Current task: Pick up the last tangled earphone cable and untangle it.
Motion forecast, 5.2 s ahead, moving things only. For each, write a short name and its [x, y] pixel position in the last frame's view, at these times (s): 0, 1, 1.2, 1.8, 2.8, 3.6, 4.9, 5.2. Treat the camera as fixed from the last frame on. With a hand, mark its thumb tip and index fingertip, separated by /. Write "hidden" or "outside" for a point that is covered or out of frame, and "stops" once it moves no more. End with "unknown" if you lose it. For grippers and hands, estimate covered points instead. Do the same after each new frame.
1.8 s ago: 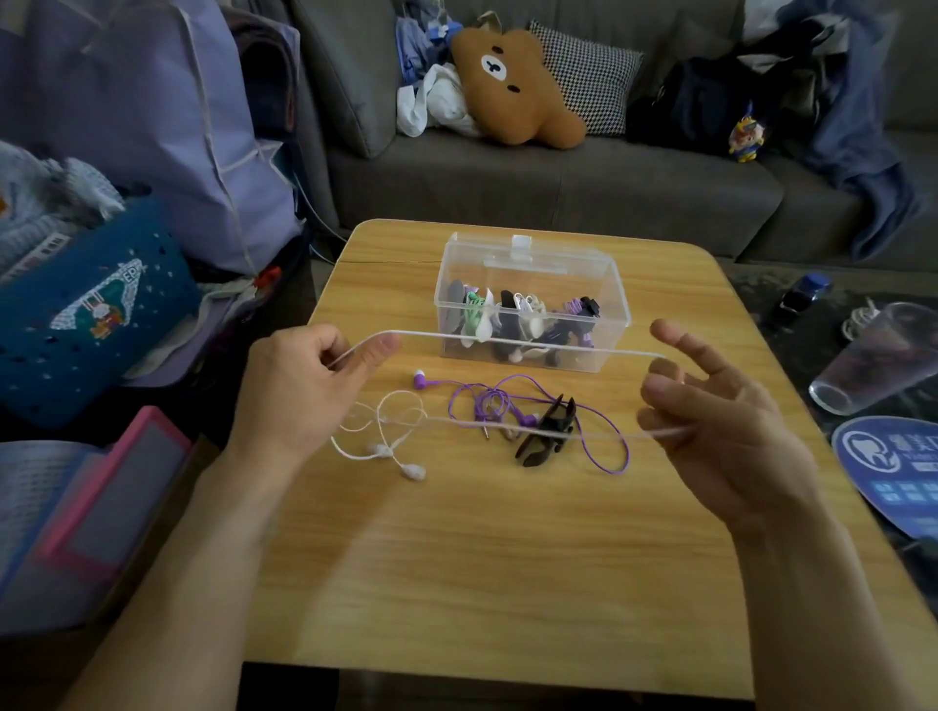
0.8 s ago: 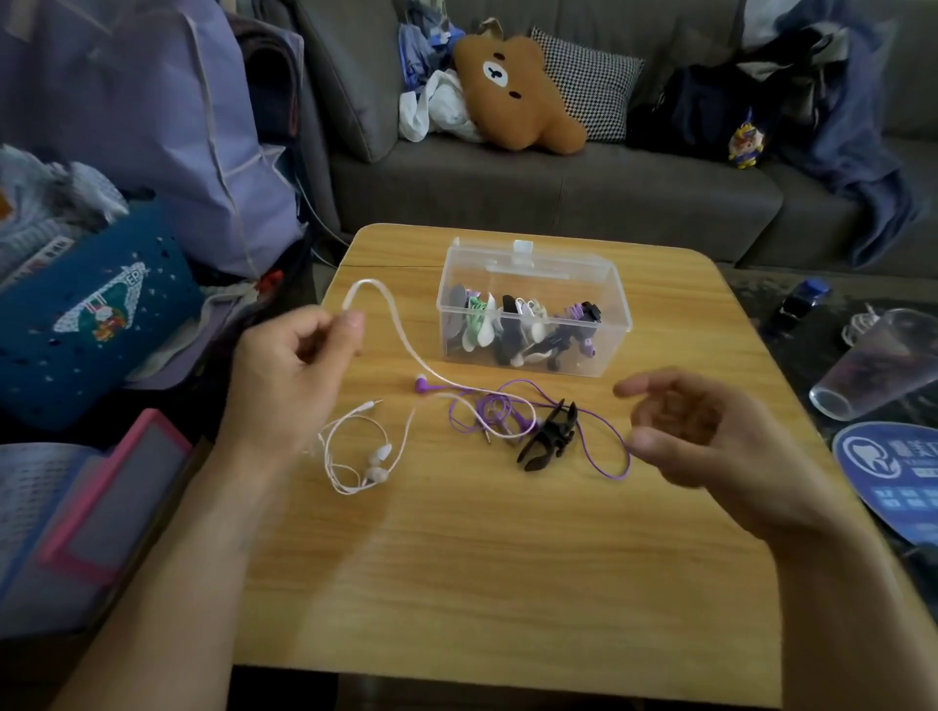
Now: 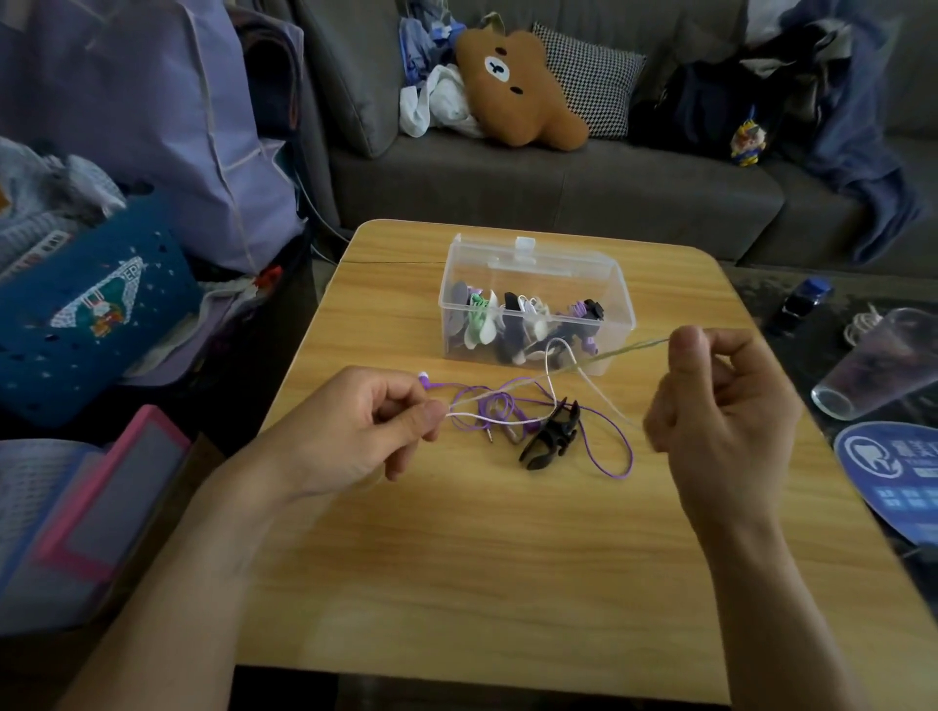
white wired earphones: [548, 388] [499, 419] [507, 394] [518, 344] [558, 443] [549, 450] [684, 442] [660, 424]
left hand: [445, 408]/[430, 436] [477, 418]/[479, 414] [471, 401]/[473, 394] [360, 324]/[376, 340] [364, 318]/[381, 351] [476, 413]/[468, 464] [494, 461]/[523, 490] [460, 370]/[497, 375]
right hand: [687, 329]/[678, 357] [509, 423]/[511, 427] [568, 380]/[567, 387] [677, 342]/[655, 344] [714, 343]/[710, 349] [552, 389]/[557, 395] [515, 427]/[524, 425] [518, 427]/[508, 424]

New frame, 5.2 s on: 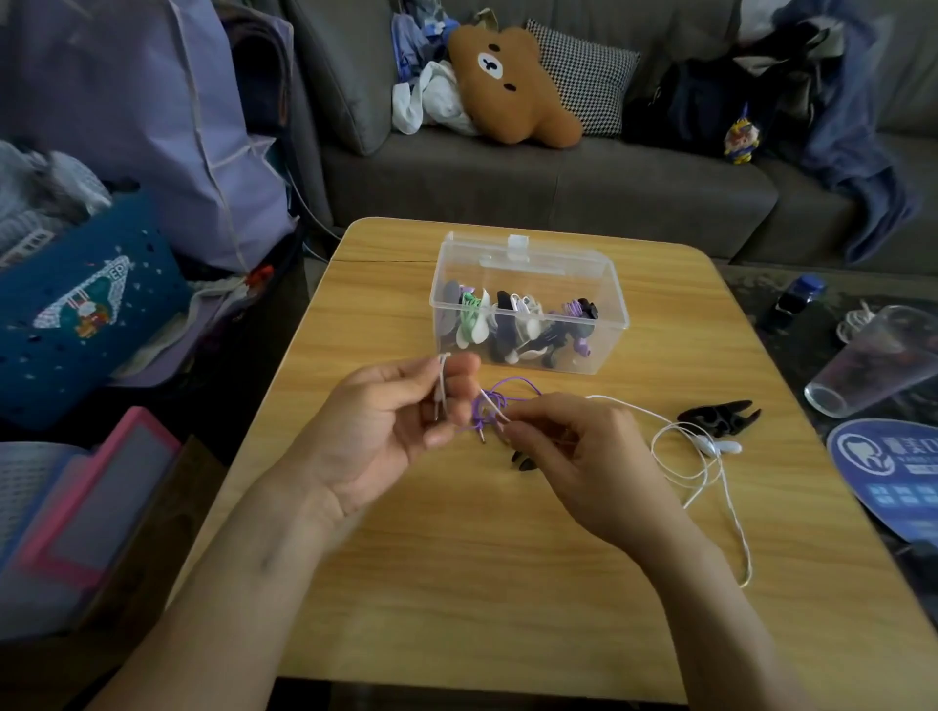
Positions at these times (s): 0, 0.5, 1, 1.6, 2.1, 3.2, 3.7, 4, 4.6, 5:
white wired earphones: [652, 425] [657, 425] [675, 448] [492, 394] [613, 516] [468, 402] [435, 390] [486, 419] [462, 411] [444, 350]
left hand: [450, 371]/[487, 376] [482, 419]/[509, 418] [483, 448]/[489, 473] [382, 333]/[383, 355] [427, 360]/[448, 359] [477, 392]/[505, 399] [442, 376]/[460, 370] [490, 433]/[502, 454] [452, 387]/[425, 412] [382, 310]/[470, 318]
right hand: [509, 428]/[499, 425] [478, 458]/[482, 469] [479, 445]/[502, 451] [549, 418]/[577, 461] [409, 518]/[451, 554] [503, 416]/[511, 451] [454, 471]/[459, 487] [478, 449]/[502, 497] [554, 401]/[559, 412] [472, 450]/[467, 464]

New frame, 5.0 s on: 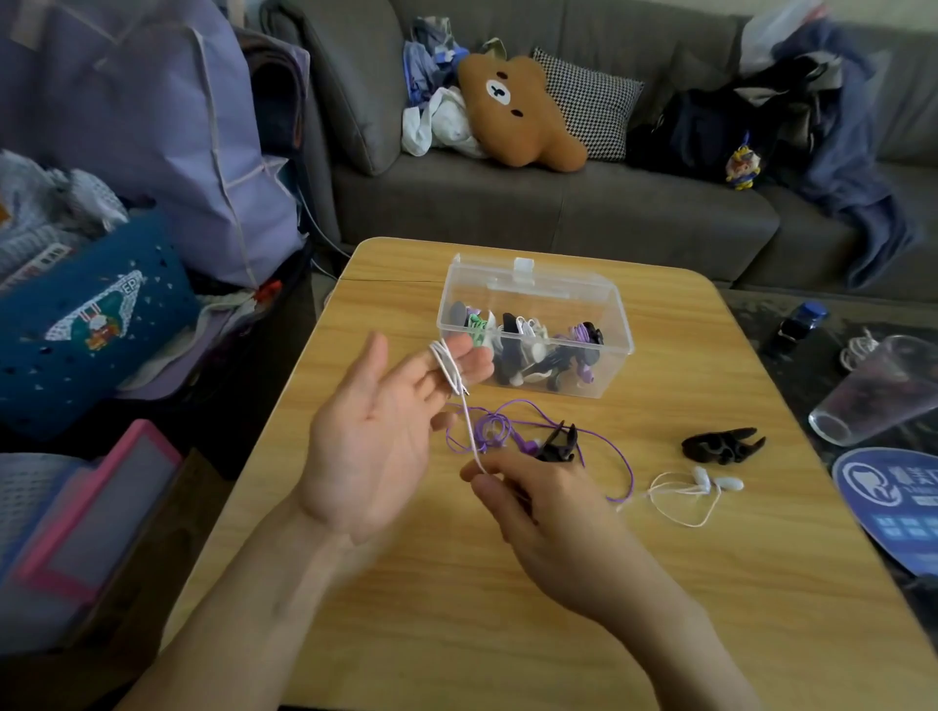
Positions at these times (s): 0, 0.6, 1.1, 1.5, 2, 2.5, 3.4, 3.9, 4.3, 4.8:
white wired earphones: [451, 374] [512, 465] [433, 367] [506, 427] [502, 452] [478, 382] [460, 403] [474, 395] [538, 452] [512, 459]
left hand: [392, 334]/[477, 342] [507, 441]/[481, 502] [373, 327]/[455, 347] [504, 397]/[529, 435] [509, 403]/[467, 477] [491, 406]/[509, 377] [431, 351]/[427, 404] [496, 416]/[504, 401] [515, 443]/[503, 483] [486, 434]/[461, 481]
right hand: [477, 474]/[472, 488] [529, 466]/[534, 475] [534, 452]/[538, 483] [483, 482]/[507, 520] [547, 457]/[541, 469] [487, 484]/[526, 530] [525, 452]/[530, 468] [497, 456]/[472, 452] [510, 444]/[512, 436] [488, 454]/[485, 459]

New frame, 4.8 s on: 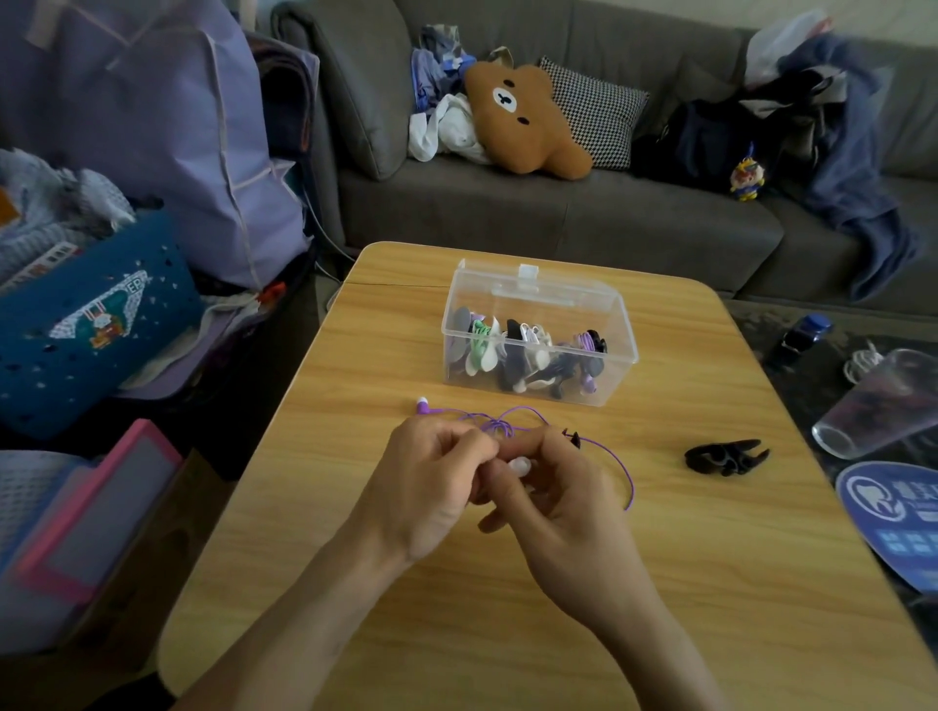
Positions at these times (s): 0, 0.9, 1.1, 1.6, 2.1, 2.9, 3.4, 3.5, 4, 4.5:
white wired earphones: [516, 468] [495, 478] [490, 479] [535, 469] [622, 432] [597, 421] [604, 417] [582, 431] [553, 451] [548, 463]
black cable clip: [569, 441] hidden hidden hidden [566, 463] [545, 474] [490, 432] [497, 439] [510, 448] [511, 466]
left hand: [490, 442]/[464, 489] [506, 437]/[521, 454] [516, 441]/[519, 435] [523, 448]/[521, 434] [561, 487]/[575, 454] [541, 461]/[558, 442] [502, 431]/[511, 421] [513, 434]/[512, 431] [537, 449]/[522, 455] [547, 472]/[529, 464]
right hand: [491, 462]/[488, 466] [518, 446]/[518, 458] [513, 458]/[516, 466] [549, 442]/[528, 440] [637, 417]/[629, 438] [615, 412]/[579, 430] [612, 408]/[581, 432] [591, 417]/[568, 448] [556, 431]/[542, 457] [555, 451]/[543, 462]

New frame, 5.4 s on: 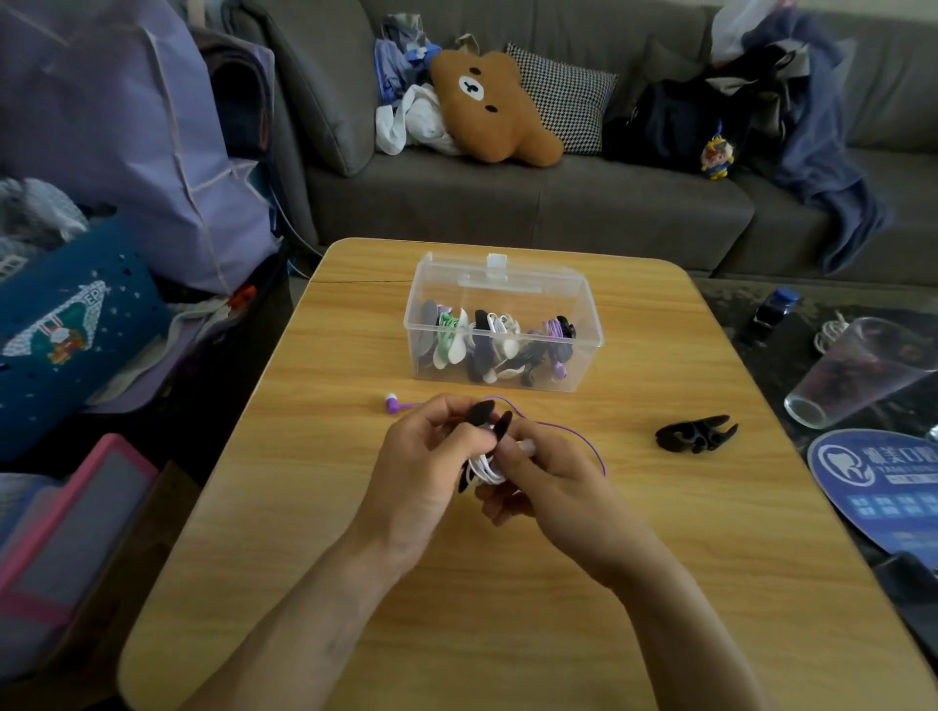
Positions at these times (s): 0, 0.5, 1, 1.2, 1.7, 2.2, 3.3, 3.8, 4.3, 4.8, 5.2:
white wired earphones: [491, 460] [515, 444] [485, 471] [476, 471] [479, 466] [472, 475] [489, 465] [479, 455] [480, 451] [480, 453] [479, 439]
black cable clip: [482, 435] [475, 452] [488, 447] [477, 449] [464, 447] hidden [469, 483] [445, 463] [452, 475] [472, 449] [475, 438]
left hand: [498, 435]/[504, 424] [505, 452]/[499, 430] [452, 480]/[498, 444] [444, 481]/[496, 446] [443, 463]/[485, 445] [427, 473]/[475, 453] [489, 502]/[512, 414] [490, 482]/[487, 426] [472, 453]/[483, 425] [455, 434]/[480, 419] [464, 433]/[479, 409]
right hand: [495, 437]/[479, 461] [509, 442]/[513, 449] [473, 468]/[490, 468] [464, 463]/[479, 464] [466, 469]/[482, 475] [465, 478]/[474, 481] [500, 461]/[508, 458] [502, 449]/[499, 458] [498, 434]/[483, 441] [495, 429]/[492, 433] [485, 454]/[494, 429]

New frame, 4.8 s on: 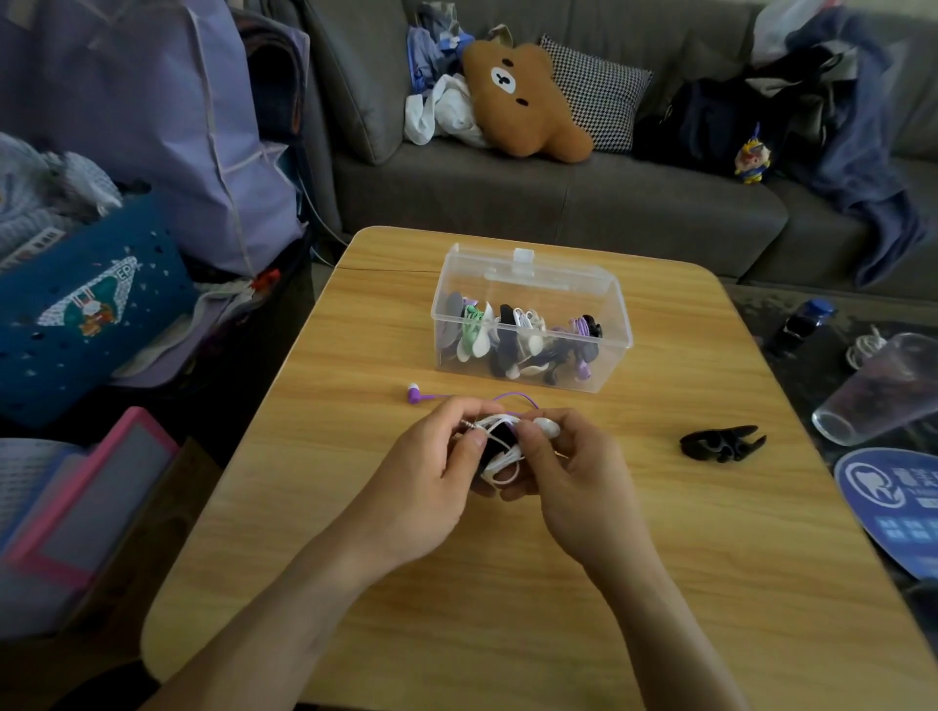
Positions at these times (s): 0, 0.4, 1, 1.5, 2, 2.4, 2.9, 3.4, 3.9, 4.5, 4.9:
white wired earphones: [503, 449] [503, 434] [492, 437] [494, 443] [490, 440] [484, 447] [497, 454] [491, 457] [494, 494] [502, 501] [495, 467]
black cable clip: [495, 444] [499, 433] [491, 437] [491, 440] [474, 445] [459, 454] [477, 470] [484, 460] [485, 478] [500, 482] [482, 451]
left hand: [479, 428]/[505, 414] [489, 427]/[505, 404] [491, 427]/[507, 401] [510, 446]/[509, 406] [494, 401]/[501, 406] [468, 395]/[481, 404] [466, 427]/[490, 415] [495, 439]/[512, 432] [500, 436]/[496, 473] [510, 445]/[517, 463] [481, 409]/[498, 417]
right hand: [519, 425]/[515, 429] [508, 450]/[518, 425] [505, 434]/[513, 405] [513, 430]/[504, 427] [515, 415]/[503, 411] [500, 434]/[497, 399] [495, 471]/[499, 426] [502, 452]/[500, 414] [522, 438]/[505, 433] [526, 421]/[515, 463] [512, 419]/[496, 428]

